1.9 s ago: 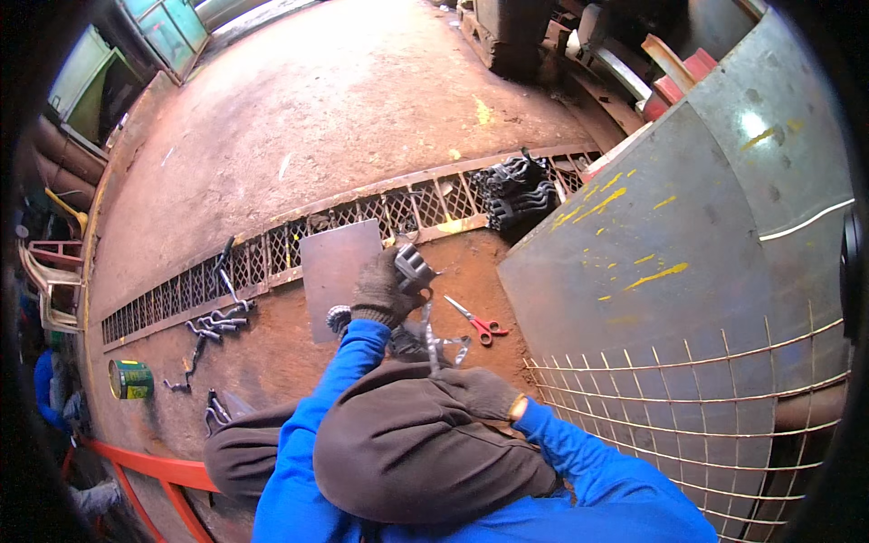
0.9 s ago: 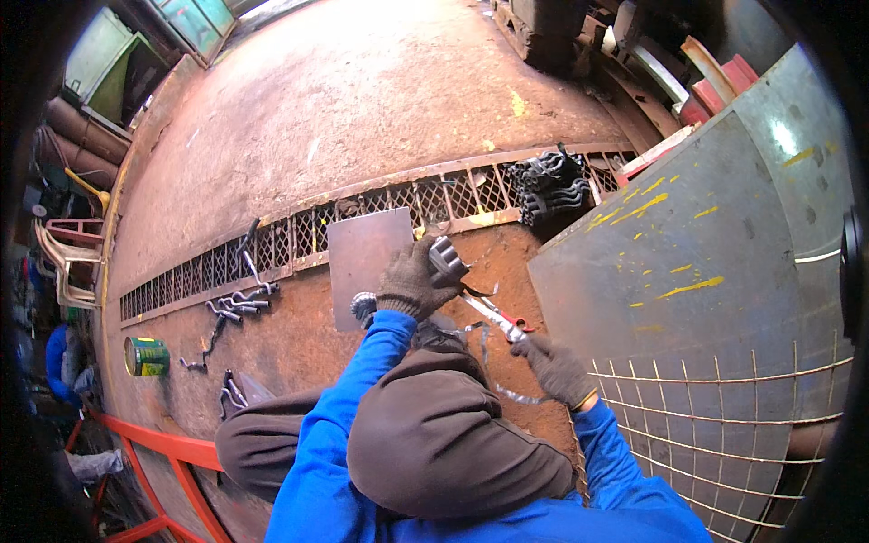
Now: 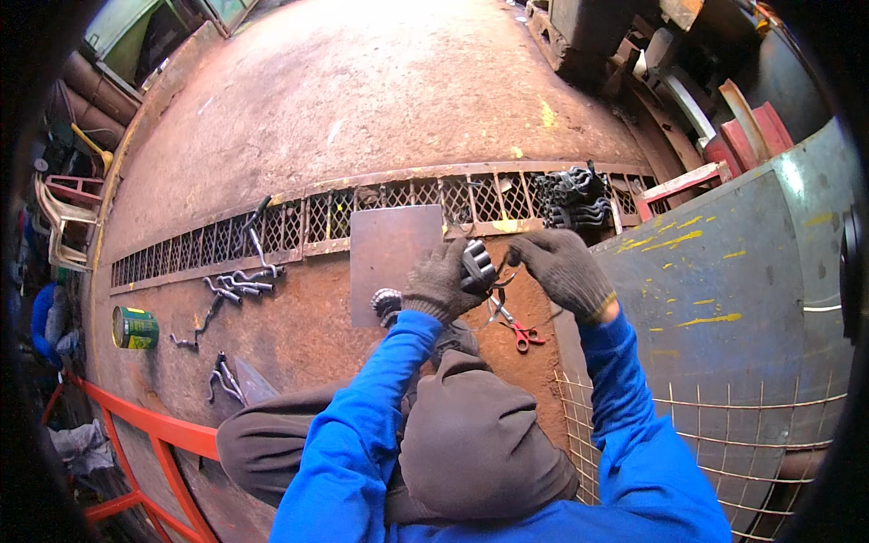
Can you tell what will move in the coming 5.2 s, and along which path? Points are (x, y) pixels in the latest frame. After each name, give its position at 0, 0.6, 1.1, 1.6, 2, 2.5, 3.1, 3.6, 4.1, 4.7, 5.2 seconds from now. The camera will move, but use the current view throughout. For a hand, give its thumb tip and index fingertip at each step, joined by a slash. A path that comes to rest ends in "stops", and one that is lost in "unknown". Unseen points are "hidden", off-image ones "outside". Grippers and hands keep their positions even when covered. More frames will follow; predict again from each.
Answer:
bundle of bent metal rods with socket ends: (455, 276) (419, 288) (419, 285) (447, 275) (414, 294) (449, 277) (433, 280) (427, 281) (413, 264) (424, 257) (417, 254)
silver and black plastic strip: (502, 271) (524, 324) (512, 332) (530, 308) (497, 288) (449, 246) (466, 296) (505, 314) (515, 298) (504, 305) (524, 276)
left hand: (481, 291)/(471, 240) (483, 293)/(491, 287) (481, 286)/(485, 283) (490, 296)/(492, 276) (490, 284)/(486, 272) (474, 293)/(468, 266) (474, 291)/(481, 260) (469, 280)/(468, 237) (435, 265)/(426, 217) (456, 278)/(462, 271) (464, 274)/(474, 271)
right hand: (518, 244)/(519, 253) (551, 350)/(544, 355) (541, 373)/(535, 377) (566, 329)/(556, 331) (492, 265)/(480, 258) (444, 227)/(443, 228) (470, 315)/(465, 315) (534, 337)/(526, 345) (555, 331)/(547, 332) (549, 345)/(545, 355) (553, 321)/(562, 306)

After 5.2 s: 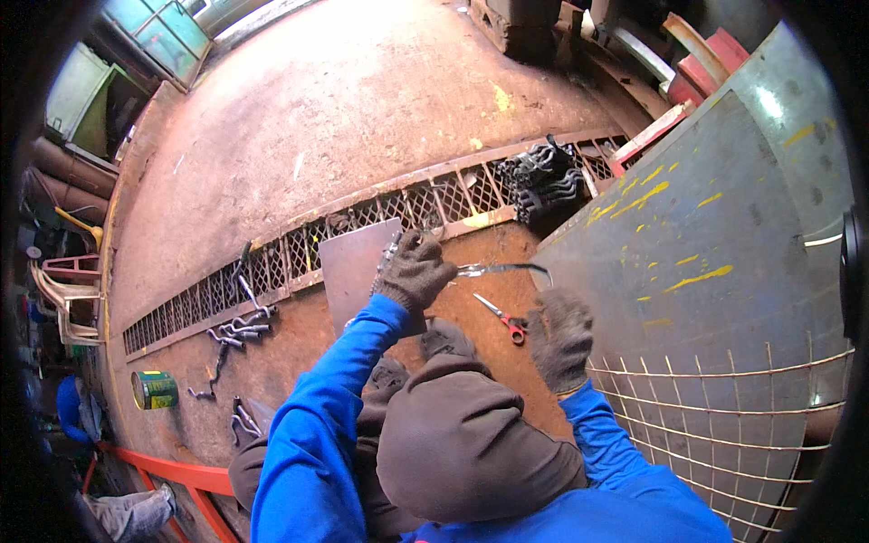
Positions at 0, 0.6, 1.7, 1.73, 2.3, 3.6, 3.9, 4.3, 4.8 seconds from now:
bundle of bent metal rods with socket ends: (388, 269) (388, 270) (386, 268) (386, 268) (386, 267) (372, 305) (357, 312) (369, 289) (364, 280)
silver and black plastic strip: (500, 269) (495, 244) (470, 260) (472, 261) (471, 261) (308, 243) (298, 246) (350, 219) (373, 254)
red-handled scissors: (505, 319) (505, 319) (489, 320) (487, 320) (475, 299) (506, 300) stops
left hand: (439, 279)/(449, 274) (441, 278)/(452, 269) (444, 277)/(450, 268) (444, 278)/(450, 269) (442, 276)/(448, 269) (324, 249)/(337, 248) (319, 256)/(327, 251) (346, 261)/(337, 256) (390, 279)/(324, 292)
right hand: (534, 310)/(542, 293) (519, 332)/(523, 326) (491, 347)/(479, 334) (490, 345)/(478, 333) (477, 322)/(468, 313) (370, 272)/(371, 246) (343, 273)/(342, 261) (366, 240)/(365, 238) (386, 220)/(382, 230)

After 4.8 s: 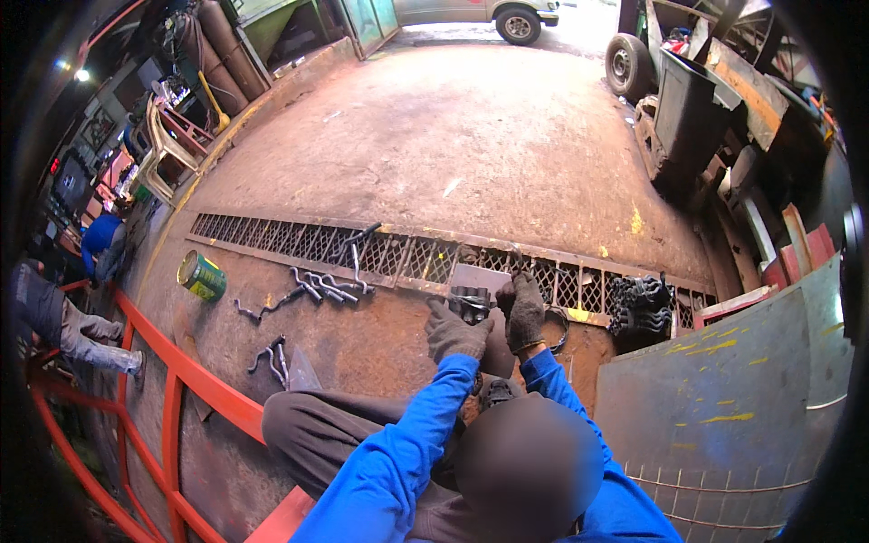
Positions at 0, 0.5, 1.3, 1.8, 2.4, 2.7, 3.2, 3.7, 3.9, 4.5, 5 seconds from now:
bundle of bent metal rods with socket ends: (471, 312) (497, 324) (498, 318) (495, 323) (496, 319) (501, 322) (494, 324) (492, 326) (495, 326) stops
silver and black plastic strip: (494, 296) (525, 322) (527, 330) (523, 341) (526, 357) (532, 347) (535, 322) (560, 321) (560, 369) (544, 368) (538, 375)
left hand: (493, 323)/(431, 303) (500, 344)/(492, 307) (516, 340)/(512, 301) (515, 338)/(512, 305) (512, 336)/(518, 291) (532, 340)/(547, 292) (521, 340)/(528, 302) (519, 340)/(521, 307) (525, 339)/(527, 303) (529, 341)/(538, 298) (524, 344)/(535, 305)
right hand: (519, 276)/(511, 281) (540, 327)/(533, 337) (526, 345)/(525, 351) (523, 360)/(524, 362) (556, 342)/(529, 364) (512, 373)/(522, 356) (536, 334)/(543, 339) (646, 272)/(648, 265) (643, 335)/(634, 340) (541, 393)/(540, 395) (528, 416)/(535, 407)

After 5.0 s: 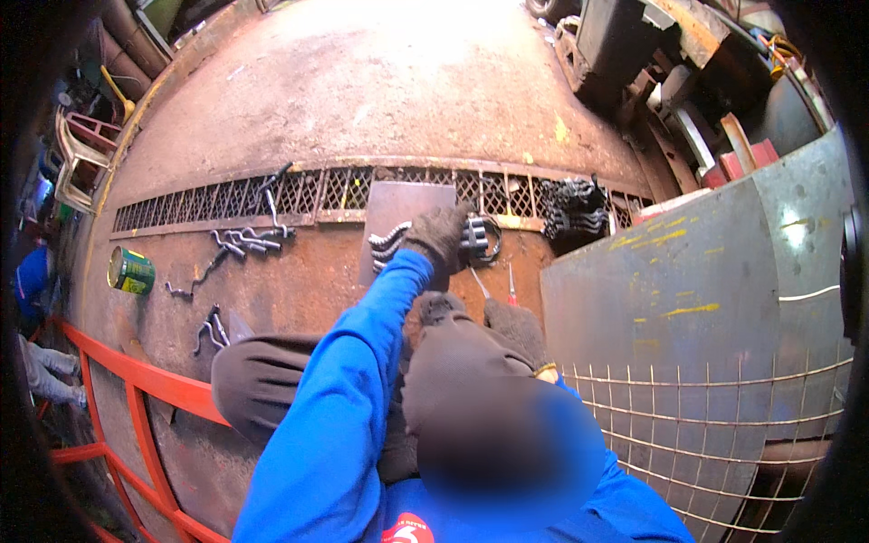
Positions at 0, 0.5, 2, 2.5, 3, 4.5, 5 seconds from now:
silver and black plastic strip: (479, 282) (477, 222) (477, 262) (478, 277) (480, 281) (497, 202) (467, 188)
left hand: (459, 254)/(464, 212) (463, 256)/(467, 213) (463, 262)/(467, 207) (466, 263)/(477, 213) (466, 262)/(474, 216) (488, 226)/(491, 228) (463, 196)/(470, 202)
right hand: (477, 327)/(483, 318) (491, 218)/(506, 220) (479, 287)/(480, 289) (488, 290)/(486, 291) (480, 306)/(481, 305) (516, 175)/(532, 172) (472, 215)/(480, 215)

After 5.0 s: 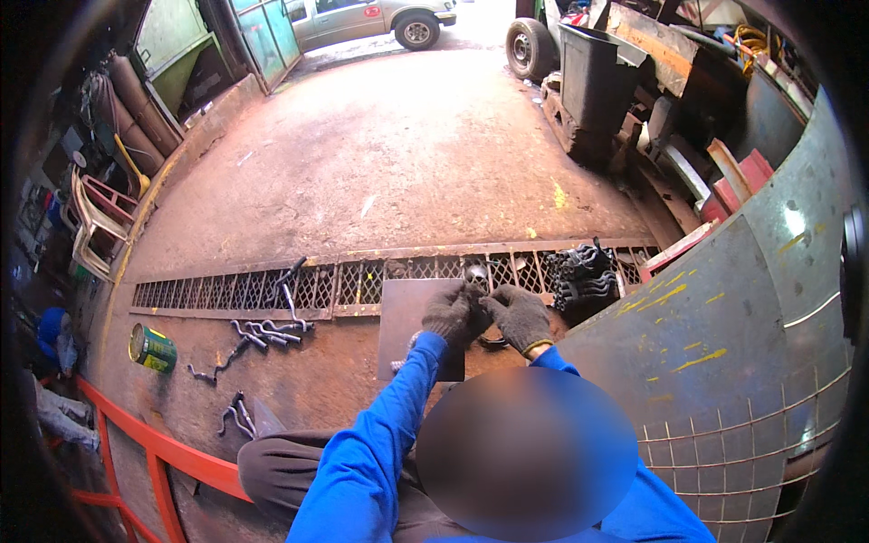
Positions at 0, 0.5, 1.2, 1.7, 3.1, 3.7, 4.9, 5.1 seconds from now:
bundle of bent metal rods with socket ends: (459, 323) (445, 343) (458, 326) (466, 330) (472, 329) (473, 324) (465, 338) (456, 334)
silver and black plastic strip: (477, 278) (474, 292) (474, 291) (482, 287) (497, 297) (474, 297) (475, 299) (464, 298)
left hand: (473, 287)/(481, 291) (466, 285)/(465, 293) (467, 281)/(470, 288) (475, 280)/(476, 288) (473, 301)/(465, 299) (447, 287)/(451, 296) (456, 297)/(459, 306) (461, 305)/(457, 305)
right hand: (483, 304)/(492, 302) (469, 298)/(475, 284) (479, 296)/(485, 287) (482, 307)/(493, 304) (465, 281)/(453, 279) (491, 283)/(498, 307) (481, 286)/(476, 288) (462, 280)/(463, 287)

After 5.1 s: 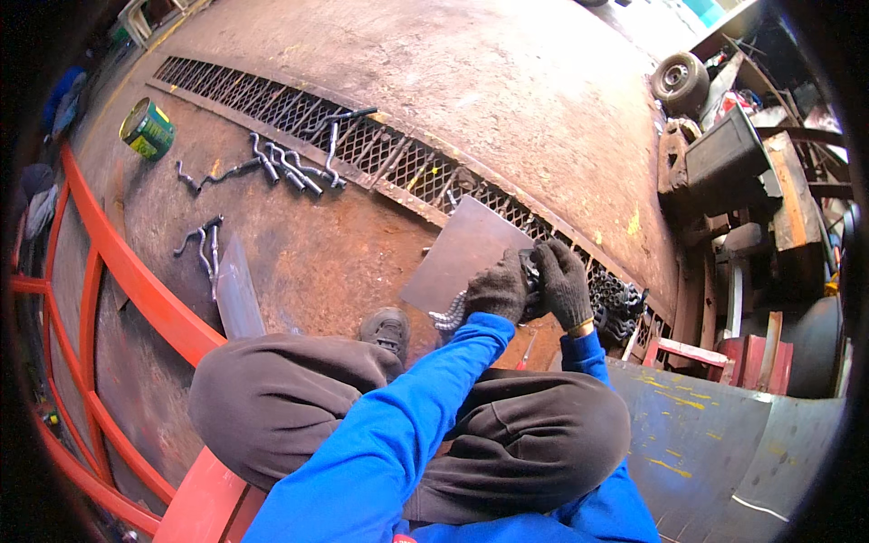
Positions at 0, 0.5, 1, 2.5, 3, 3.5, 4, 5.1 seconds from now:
bundle of bent metal rods with socket ends: (496, 293) (499, 299) (491, 308) (480, 293) (506, 279) (506, 298) (506, 294) (493, 277)
silver and black plastic strip: (527, 265) (522, 256) (528, 254) (495, 262) (493, 288) (489, 307) (494, 305) (490, 261)
left hand: (516, 268)/(510, 263) (512, 263)/(508, 261) (527, 243)/(518, 251) (492, 235)/(485, 254) (474, 281)/(488, 287) (436, 307)/(462, 316) (457, 281)/(478, 290) (462, 250)/(454, 235)
right hand: (541, 250)/(534, 255) (525, 221)/(523, 230) (558, 251)/(542, 251) (512, 265)/(497, 260) (528, 328)/(512, 327) (543, 331)/(521, 332) (554, 361)/(535, 350) (524, 274)/(550, 246)

